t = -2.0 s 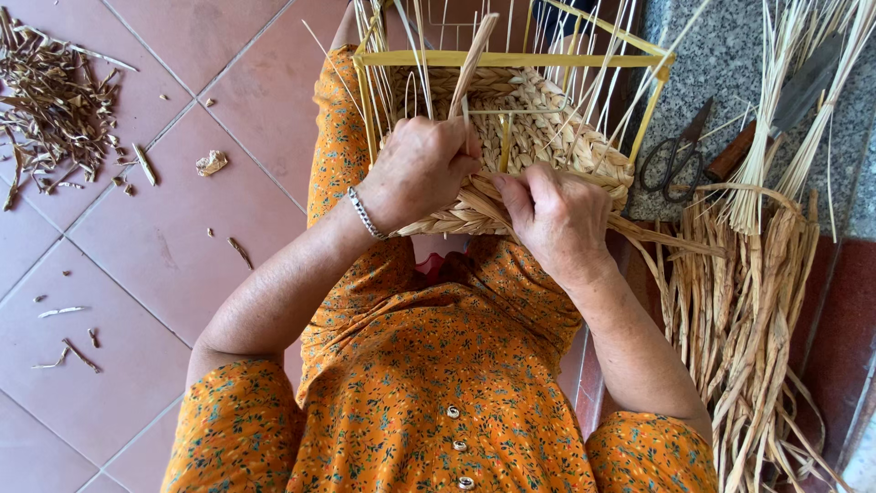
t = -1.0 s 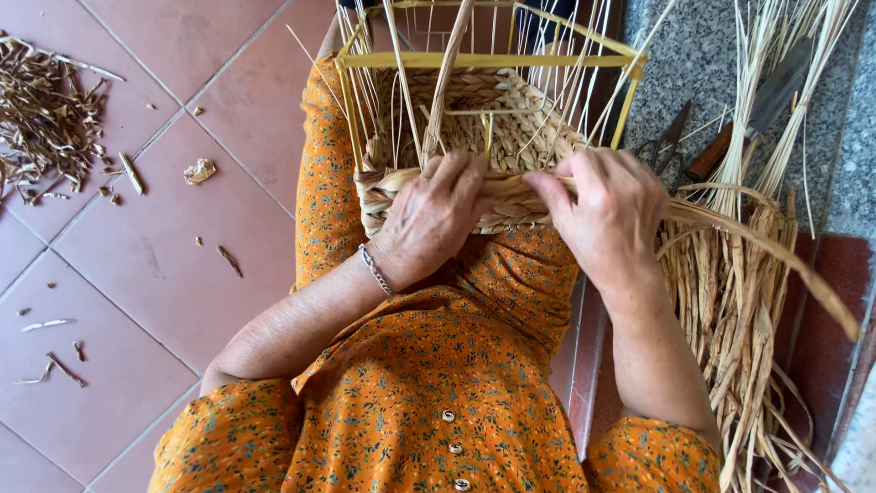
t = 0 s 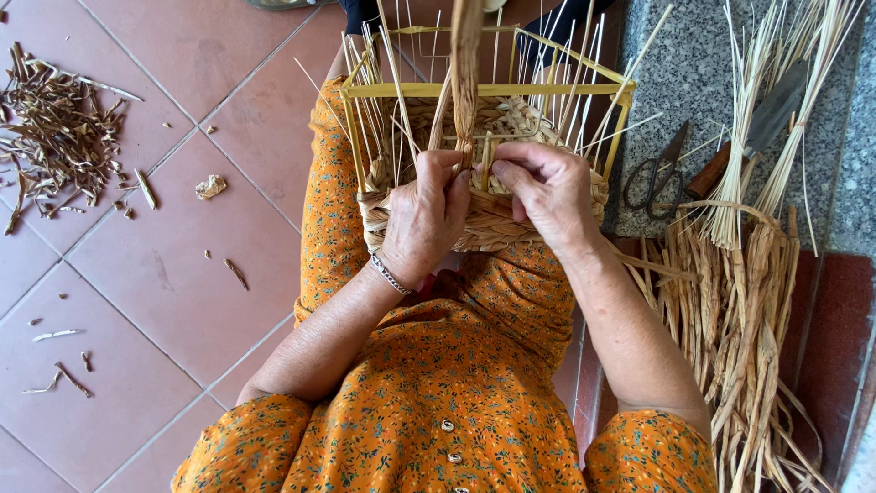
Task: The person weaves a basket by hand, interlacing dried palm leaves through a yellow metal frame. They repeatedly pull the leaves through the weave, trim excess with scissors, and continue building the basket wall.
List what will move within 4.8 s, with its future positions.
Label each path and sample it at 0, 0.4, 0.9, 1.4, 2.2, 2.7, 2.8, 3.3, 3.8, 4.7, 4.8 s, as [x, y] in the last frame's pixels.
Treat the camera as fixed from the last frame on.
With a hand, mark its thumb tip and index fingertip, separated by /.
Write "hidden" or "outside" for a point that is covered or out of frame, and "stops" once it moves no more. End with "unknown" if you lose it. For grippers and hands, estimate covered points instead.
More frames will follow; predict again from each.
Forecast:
woven basket with yellow metal frame: [482, 151] [485, 148] [482, 151] [479, 153] [483, 159] [477, 159] [488, 157] [477, 165] [473, 161] [477, 168] [474, 168]
long dried palm leaf strand: [465, 62] [361, 94] [260, 145] [313, 183] [314, 162] [361, 119] [362, 118] [343, 125] [442, 204] [547, 212] [547, 220]
left hand: [462, 176]/[452, 155] [479, 194]/[469, 182] [486, 186]/[478, 183] [440, 225]/[443, 194] [372, 199]/[346, 190] [365, 158]/[348, 178] [377, 164]/[359, 184] [371, 138]/[340, 101] [445, 215]/[446, 201] [447, 204]/[437, 188] [457, 207]/[449, 196]
right hand: [498, 164]/[494, 157] [483, 150]/[491, 152] [507, 156]/[497, 145] [511, 186]/[518, 163] [513, 188]/[515, 180] [530, 214]/[526, 234] [531, 212]/[523, 224] [509, 199]/[507, 212] [505, 193]/[511, 204] [578, 243]/[566, 234] [575, 252]/[564, 242]

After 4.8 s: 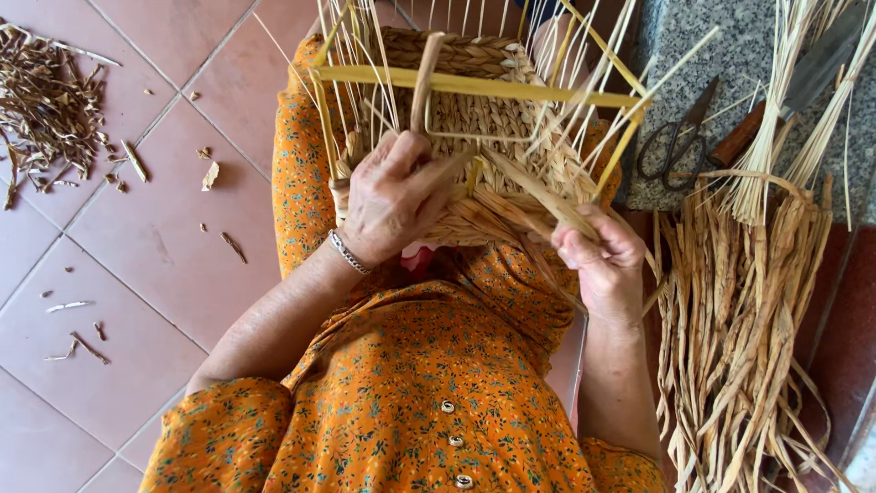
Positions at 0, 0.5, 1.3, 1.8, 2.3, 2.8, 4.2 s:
woven basket with yellow metal frame: [469, 142] [466, 142] [486, 118] [480, 118] [486, 125] [478, 119] [408, 66]
long dried palm leaf strand: [547, 199] [539, 210] [677, 233] [661, 218] hidden hidden hidden
left hand: [451, 185]/[440, 175] [362, 175]/[335, 150] [347, 76]/[351, 99] [473, 169]/[495, 138] [503, 206]/[526, 164] [506, 182]/[511, 160] [443, 88]/[435, 84]
right hand: [577, 233]/[566, 222] [581, 229]/[566, 234] [717, 234]/[679, 247] [553, 272]/[572, 248] [609, 143]/[632, 152] [559, 181]/[580, 169] [523, 147]/[538, 167]

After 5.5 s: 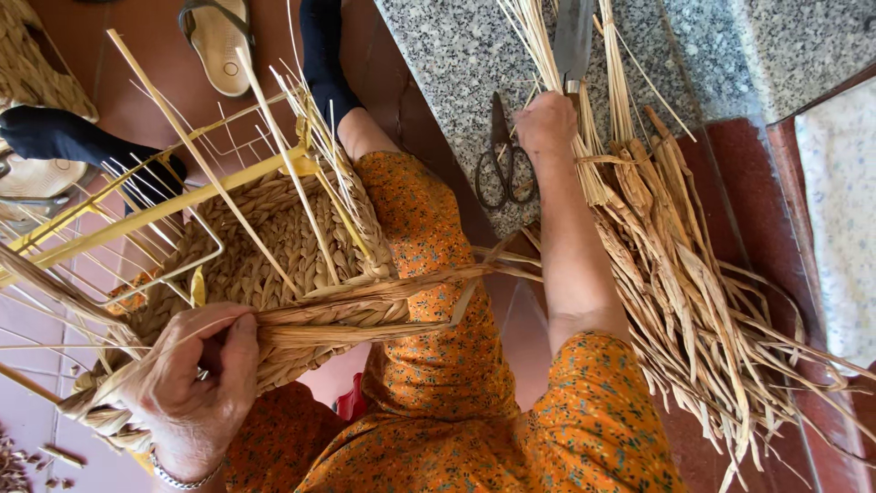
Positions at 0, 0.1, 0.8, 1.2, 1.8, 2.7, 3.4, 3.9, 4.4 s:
woven basket with yellow metal frame: [219, 281] [218, 283] [251, 267] [282, 252] [283, 253] [294, 240] [293, 227] [280, 251] [270, 249]
thin pale stick: hidden hidden [500, 87] [439, 191] [270, 213] [283, 185] [246, 181] [214, 220] [208, 222]
left hand: [246, 314]/[240, 310] [248, 315]/[241, 314] [282, 298]/[271, 289] [379, 319]/[379, 284] [325, 285]/[306, 267] [340, 237]/[330, 235] [361, 205]/[365, 208] [395, 257]/[362, 256] [355, 259]/[355, 249]
right hand: [514, 102]/[522, 109] [507, 106]/[515, 112] [503, 85]/[498, 81] [445, 186]/[447, 183] [331, 206]/[334, 202] [428, 210]/[448, 195] [449, 196]/[451, 184] [412, 175]/[429, 168] [385, 215]/[418, 192]

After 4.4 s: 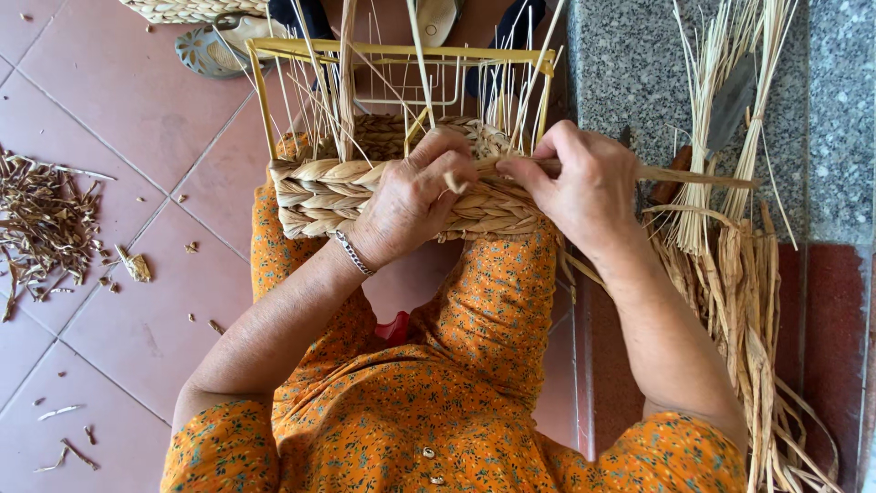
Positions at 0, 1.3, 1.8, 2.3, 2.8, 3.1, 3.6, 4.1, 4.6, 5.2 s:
woven basket with yellow metal frame: [404, 144] [413, 145] [403, 151] [400, 151] [376, 151] [363, 146] [362, 138] [379, 151] [392, 151] [397, 152]
thin pale stick: [420, 66] [439, 72] [426, 71] [418, 76] [399, 83] [425, 83] [372, 70] [395, 81] [411, 93] [416, 87]
thin dried palm leaf strand: hidden hidden hidden hidden hidden hidden [661, 297] [771, 356] [509, 186] [570, 183]
left hand: [462, 186]/[471, 174] [485, 157]/[501, 151] [520, 218]/[500, 185] [499, 182]/[496, 170] [476, 145]/[477, 141] [447, 136]/[449, 131] [453, 151]/[449, 135] [470, 174]/[465, 166] [474, 208]/[477, 200] [490, 160]/[484, 125]
right hand: [502, 166]/[539, 159] [572, 209]/[575, 195] [561, 155]/[569, 157] [517, 169]/[541, 164] [571, 191]/[584, 183] [576, 275]/[571, 273] [637, 218]/[634, 223] outside [513, 189]/[532, 181] [532, 189]/[556, 181]

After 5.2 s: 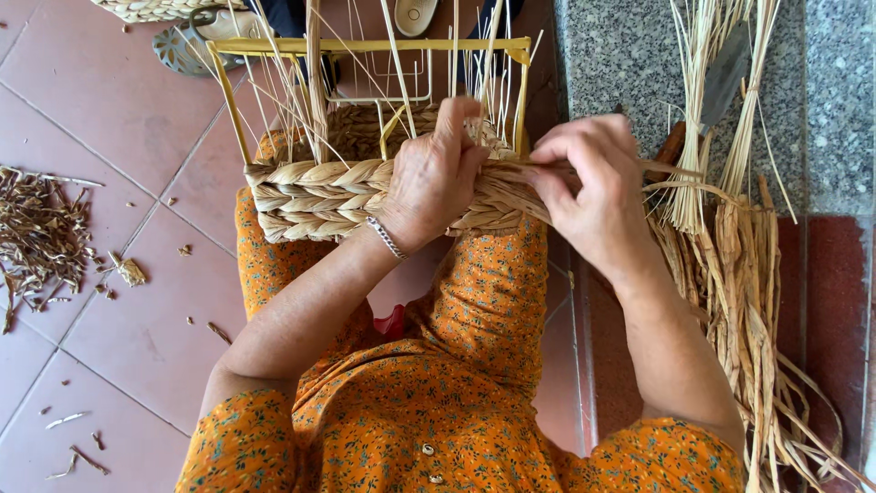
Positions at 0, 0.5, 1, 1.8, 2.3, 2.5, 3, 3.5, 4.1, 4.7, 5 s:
thin pale stick: [400, 75] [399, 76] [395, 64] [388, 65] [382, 62] [380, 57] [384, 66] [400, 75] [402, 69] [406, 76] [411, 76]
thin dried palm leaf strand: [561, 167] [657, 192] [537, 34] [632, 142] [404, 58] [329, 120] [344, 77] [529, 299] [451, 303] [456, 316] [480, 306]
left hand: [480, 148]/[471, 112] [487, 182]/[507, 149] [490, 135]/[494, 120] [501, 147]/[498, 148] [511, 142]/[516, 133] [446, 139]/[475, 154] [434, 156]/[439, 200] [523, 257]/[526, 241] [513, 134]/[497, 101] [505, 197]/[504, 168] [465, 242]/[474, 220]
right hand: [523, 175]/[547, 166] [575, 169]/[591, 164] [530, 127]/[525, 105] [639, 120]/[615, 136] [540, 217]/[532, 225] [515, 203]/[516, 196] [544, 152]/[529, 152] [525, 118]/[537, 99] [546, 126]/[509, 144] [522, 144]/[520, 144] [524, 139]/[524, 139]

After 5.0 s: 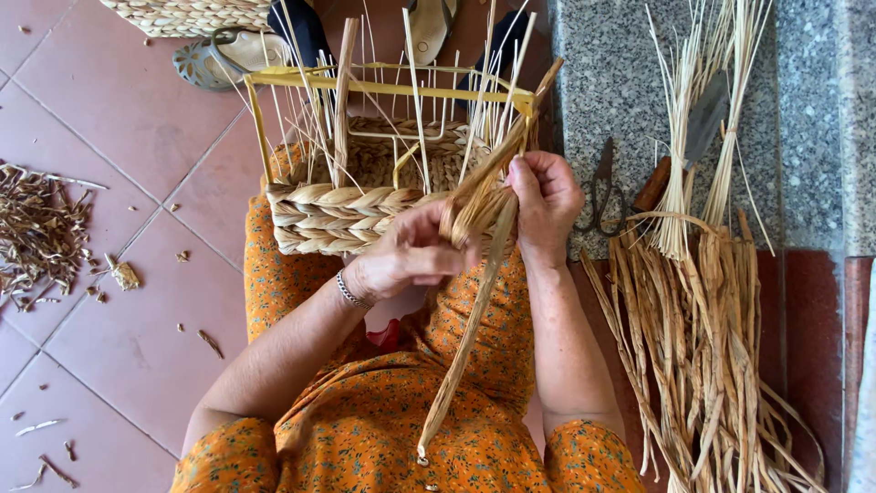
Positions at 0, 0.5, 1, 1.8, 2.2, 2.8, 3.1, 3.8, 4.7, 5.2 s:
woven basket with yellow metal frame: [394, 167] [409, 160] [399, 166] [403, 160] [396, 163] [399, 163] [402, 165] stops
thin pale stick: [416, 99] [435, 93] [427, 112] [427, 83] [425, 103] [432, 106] [434, 107] [441, 116] [437, 89] [435, 96]
thin dried palm leaf strand: [472, 322] [481, 300] [490, 222] hidden hidden hidden hidden hidden hidden hidden
left hand: [461, 254]/[470, 234] [250, 235]/[290, 246] [149, 252]/[207, 237] [489, 163]/[482, 165] [489, 235]/[493, 213] [374, 210]/[370, 187] [372, 244]/[372, 238] [399, 277]/[393, 240] [442, 199]/[448, 181] [403, 175]/[430, 194]
right hand: [520, 162]/[520, 162] [534, 157]/[544, 146] [510, 200]/[506, 177] [528, 174]/[533, 166] [499, 171]/[496, 168] [500, 181]/[505, 177] [506, 169]/[514, 173] [496, 156]/[490, 165] [501, 182]/[502, 174] [493, 177]/[494, 168]

